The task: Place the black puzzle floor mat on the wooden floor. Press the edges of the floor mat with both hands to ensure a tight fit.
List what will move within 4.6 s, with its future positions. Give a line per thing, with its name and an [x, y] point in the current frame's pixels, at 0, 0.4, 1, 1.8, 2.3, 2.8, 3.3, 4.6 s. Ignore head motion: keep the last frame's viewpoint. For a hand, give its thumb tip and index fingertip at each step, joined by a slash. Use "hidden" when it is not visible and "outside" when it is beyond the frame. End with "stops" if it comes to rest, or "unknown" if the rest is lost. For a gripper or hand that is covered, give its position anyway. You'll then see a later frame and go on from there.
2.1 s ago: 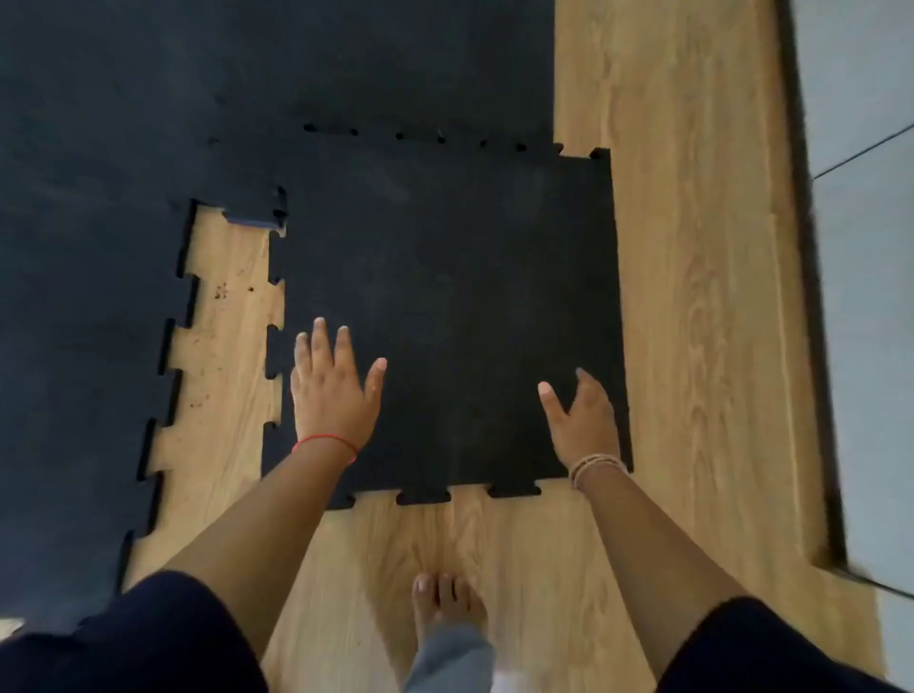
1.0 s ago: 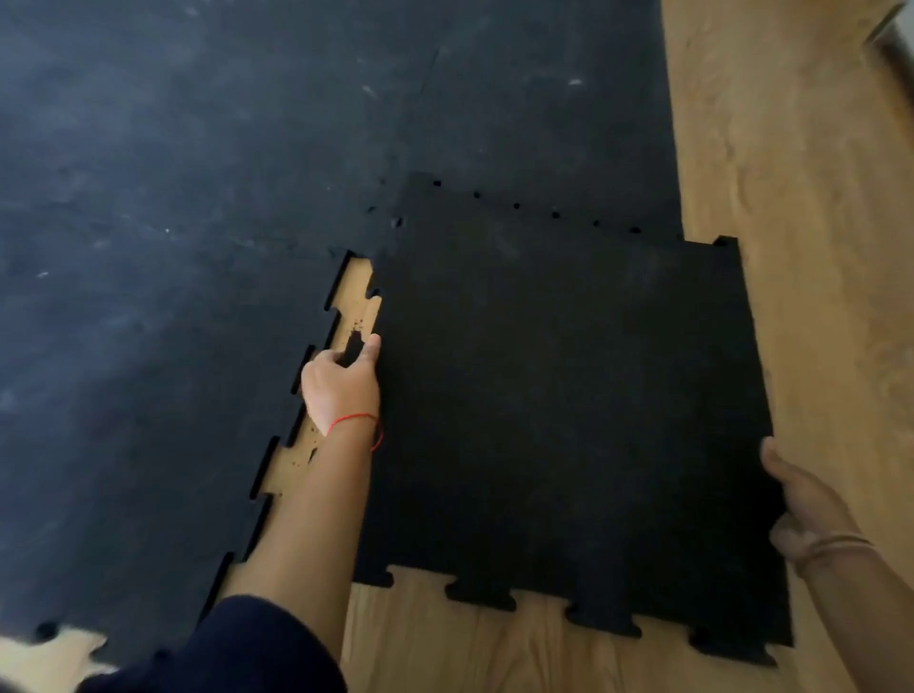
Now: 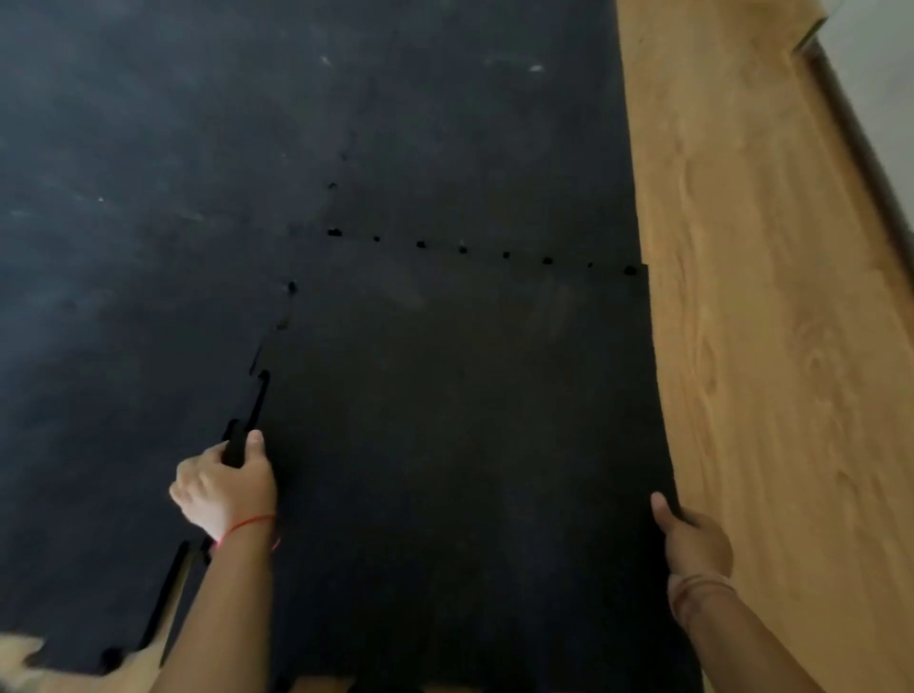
black puzzle floor mat tile: [460, 450] [451, 449] [444, 440] [437, 437] [445, 460] [431, 455] [432, 465] [437, 452]
left hand: [250, 430]/[227, 450] [218, 448]/[201, 461] [128, 470]/[61, 491] [124, 641]/[135, 661] [196, 638]/[135, 683] [199, 609]/[98, 646] [165, 630]/[94, 635] [229, 604]/[203, 563]

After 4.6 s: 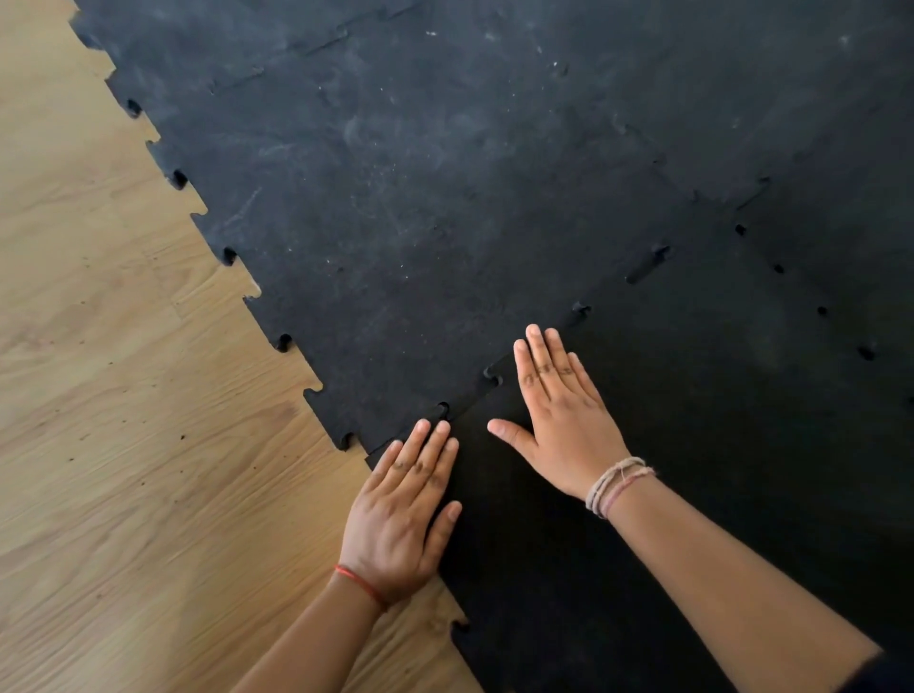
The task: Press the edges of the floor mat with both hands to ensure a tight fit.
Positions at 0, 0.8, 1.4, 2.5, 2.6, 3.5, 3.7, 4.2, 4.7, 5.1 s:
black puzzle floor mat tile: [714, 536] [712, 538] [718, 539] [710, 520] [705, 516] [704, 461] [697, 462] [717, 455] stops
left hand: [457, 490]/[449, 433] [454, 491]/[420, 435] [453, 477]/[428, 424] [545, 409]/[522, 356] [549, 404]/[523, 353] [620, 359]/[601, 304] [650, 345]/[616, 304] [706, 313]/[691, 252] [716, 301]/[688, 243] [694, 296]/[661, 260]
right hand: [491, 417]/[524, 332] [497, 490]/[513, 373] [528, 483]/[533, 352] [589, 341]/[589, 293] [608, 334]/[596, 294] [662, 279]/[673, 240] [723, 281]/[783, 255] [702, 284]/[782, 235] [716, 263]/[772, 255] [725, 277]/[742, 273]

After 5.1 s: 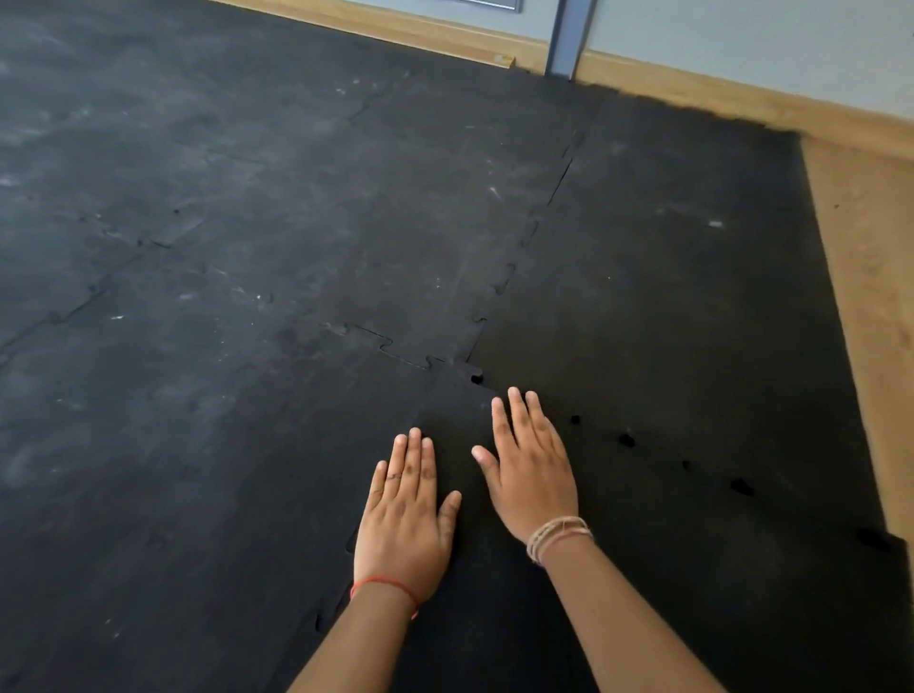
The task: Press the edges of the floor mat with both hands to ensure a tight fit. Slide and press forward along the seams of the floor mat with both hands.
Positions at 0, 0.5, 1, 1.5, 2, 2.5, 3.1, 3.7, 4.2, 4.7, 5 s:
left hand: [451, 478]/[420, 441] [449, 482]/[420, 454] [478, 420]/[466, 366] [479, 431]/[467, 370] [466, 458]/[471, 368] [466, 449]/[446, 390] [425, 470]/[404, 440] [486, 423]/[469, 372] [549, 456]/[537, 405] [572, 459]/[558, 408] [579, 465]/[560, 411]
right hand: [475, 438]/[497, 413] [461, 445]/[471, 414] [493, 455]/[534, 422] [485, 462]/[527, 394] [495, 510]/[519, 389] [480, 505]/[506, 388] [458, 507]/[457, 376] [481, 496]/[541, 396] [535, 546]/[579, 428] [571, 536]/[645, 453] [577, 547]/[632, 451]

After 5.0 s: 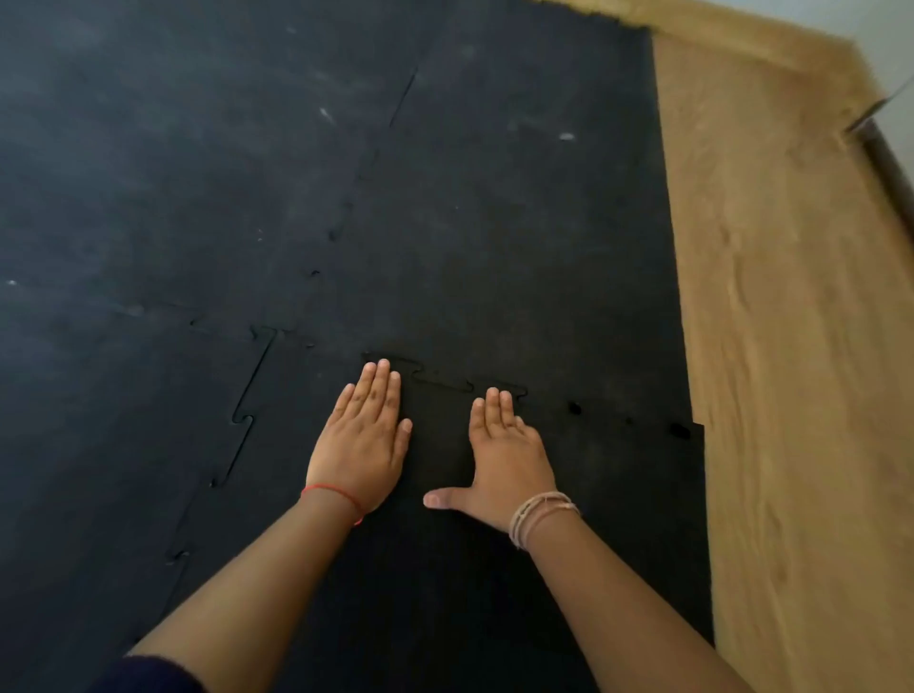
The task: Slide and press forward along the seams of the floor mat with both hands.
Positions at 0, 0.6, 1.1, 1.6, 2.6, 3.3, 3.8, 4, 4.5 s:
black puzzle floor mat tile: [428, 557] [430, 555] [436, 569] [427, 562] [425, 578] [439, 582] [438, 564] stops
left hand: [410, 419]/[395, 363] [465, 438]/[448, 374] [517, 455]/[508, 385] [512, 432]/[508, 381] [572, 474]/[556, 410] [618, 482]/[602, 410] [616, 473]/[617, 410] [568, 456]/[556, 394] [504, 445]/[496, 383]
right hand: [422, 495]/[477, 389] [464, 466]/[507, 384] [517, 478]/[580, 411] [522, 455]/[555, 400] [608, 483]/[674, 434] [611, 486]/[685, 436] [609, 486]/[691, 419] [567, 476]/[631, 419] [519, 467]/[592, 400]

